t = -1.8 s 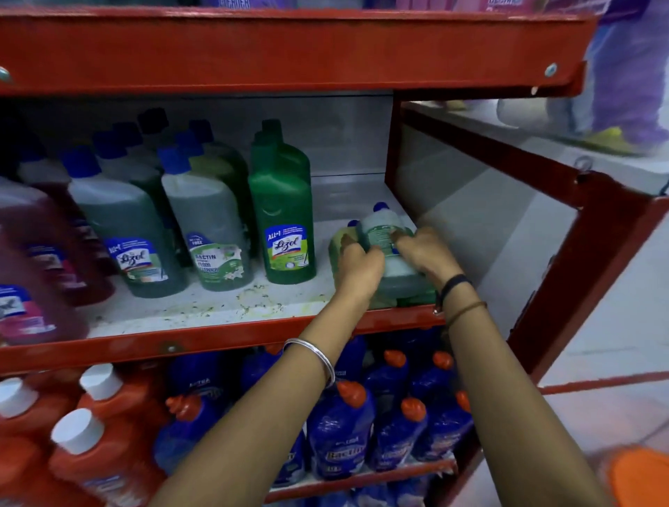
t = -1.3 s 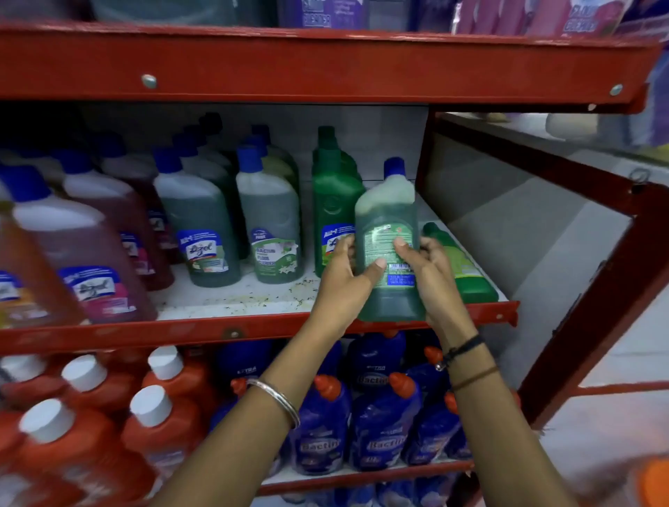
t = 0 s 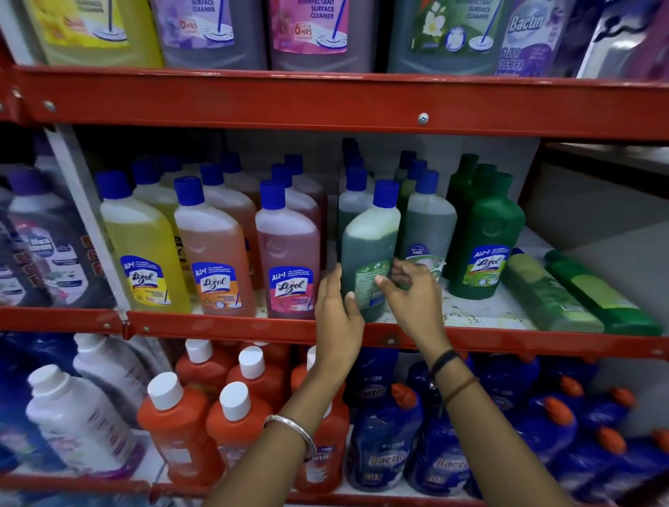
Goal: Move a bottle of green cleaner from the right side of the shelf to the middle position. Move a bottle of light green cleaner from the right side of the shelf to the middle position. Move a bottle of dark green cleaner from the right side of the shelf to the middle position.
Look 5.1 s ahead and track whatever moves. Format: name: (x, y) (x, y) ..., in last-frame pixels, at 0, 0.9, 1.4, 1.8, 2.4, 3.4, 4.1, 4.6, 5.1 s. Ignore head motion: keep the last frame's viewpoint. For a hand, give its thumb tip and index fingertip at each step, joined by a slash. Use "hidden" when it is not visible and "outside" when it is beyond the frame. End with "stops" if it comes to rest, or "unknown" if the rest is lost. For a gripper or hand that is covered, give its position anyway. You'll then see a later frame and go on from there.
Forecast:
light green cleaner bottle with blue cap: (547, 293) (547, 293) (547, 293) (549, 287) (560, 277) (440, 256) stops
left hand: (348, 294)/(339, 263) (382, 290)/(333, 251) (463, 283)/(449, 247) (549, 298)/(530, 294) (567, 281)/(540, 285) (426, 299)/(421, 270) (427, 305)/(416, 253) (435, 308)/(421, 253) (591, 304)/(561, 288)
right hand: (378, 274)/(387, 260) (381, 254)/(377, 238) (473, 251)/(476, 240) (574, 295)/(571, 296) (566, 270)/(564, 283) (440, 294)/(461, 266) (439, 273)/(438, 250) (451, 269)/(444, 248) (622, 294)/(627, 297)

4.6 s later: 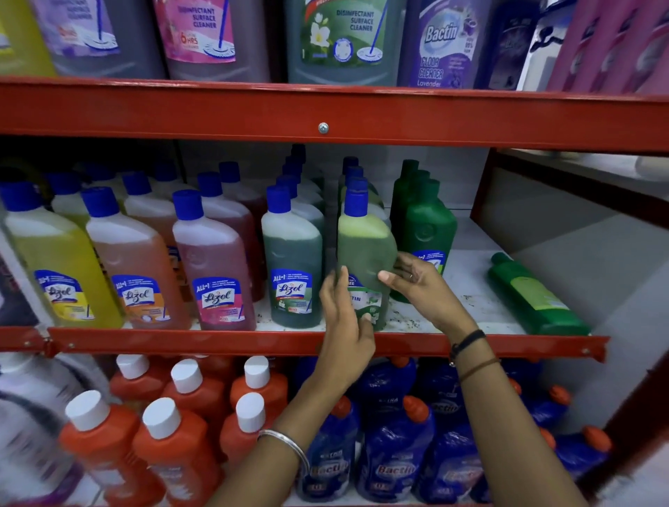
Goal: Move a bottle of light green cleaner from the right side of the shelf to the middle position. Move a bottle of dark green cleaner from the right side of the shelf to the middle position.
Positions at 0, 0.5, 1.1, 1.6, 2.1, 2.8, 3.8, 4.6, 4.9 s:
dark green cleaner bottle with green cap: (536, 296) (529, 294) (498, 268) (430, 267) (433, 265) (436, 267) (446, 272) stops
left hand: (363, 315)/(346, 260) (519, 306)/(496, 291) (507, 295)/(490, 281) (424, 305)/(404, 274) (417, 318)/(417, 299) (424, 293)/(411, 256) (451, 277)/(433, 231) (350, 328)/(337, 260) (350, 338)/(333, 271)
right hand: (380, 275)/(376, 255) (551, 295)/(558, 298) (511, 285)/(513, 267) (439, 299)/(451, 273) (410, 283)/(436, 286) (457, 271)/(462, 245) (464, 268)/(461, 245) (384, 320)/(384, 277) (391, 324)/(392, 282)

